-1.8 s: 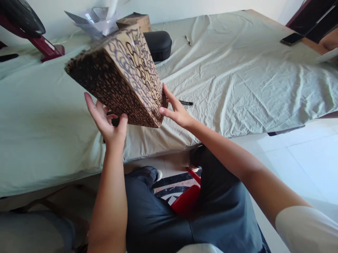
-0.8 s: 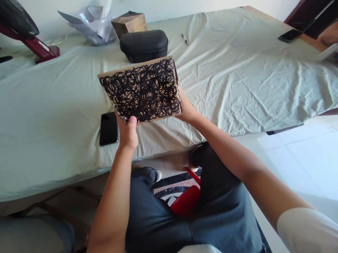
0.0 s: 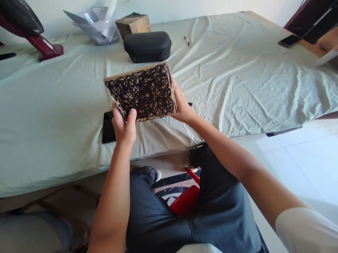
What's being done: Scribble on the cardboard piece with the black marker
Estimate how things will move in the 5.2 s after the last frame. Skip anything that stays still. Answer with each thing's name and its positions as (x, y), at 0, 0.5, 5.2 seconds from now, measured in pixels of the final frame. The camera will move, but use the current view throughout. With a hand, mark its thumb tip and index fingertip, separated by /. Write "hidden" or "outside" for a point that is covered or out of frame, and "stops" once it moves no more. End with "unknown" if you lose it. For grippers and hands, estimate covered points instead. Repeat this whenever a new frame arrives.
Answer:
cardboard box with black scribbles: (143, 92) (140, 80) (142, 96)
left hand: (136, 107)/(127, 101) (147, 131)/(129, 93) (121, 106)/(140, 99)
right hand: (159, 111)/(163, 77) (164, 99)/(161, 99) (162, 88)/(156, 79)

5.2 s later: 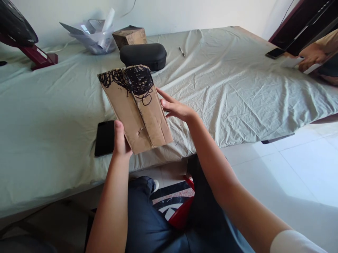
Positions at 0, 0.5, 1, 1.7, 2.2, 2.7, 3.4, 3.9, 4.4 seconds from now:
cardboard box with black scribbles: (137, 108) (132, 112) (126, 116) (135, 119) (143, 128) (157, 133) (157, 133) (153, 121) (128, 118)
black marker: hidden hidden hidden (183, 112) (185, 79) (177, 121) (170, 116) (198, 101) (182, 117)

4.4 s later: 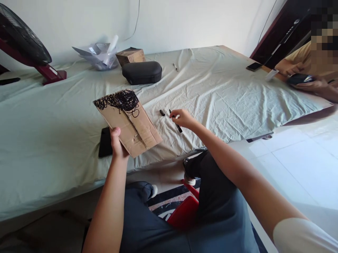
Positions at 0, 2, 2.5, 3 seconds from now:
black marker: (176, 122) (171, 105) stops
black marker cap: (162, 112) (171, 95) (165, 94) (169, 96)
right hand: (173, 119)/(168, 118) (164, 103)/(168, 106) (157, 99)/(165, 104) (157, 97)/(164, 102)

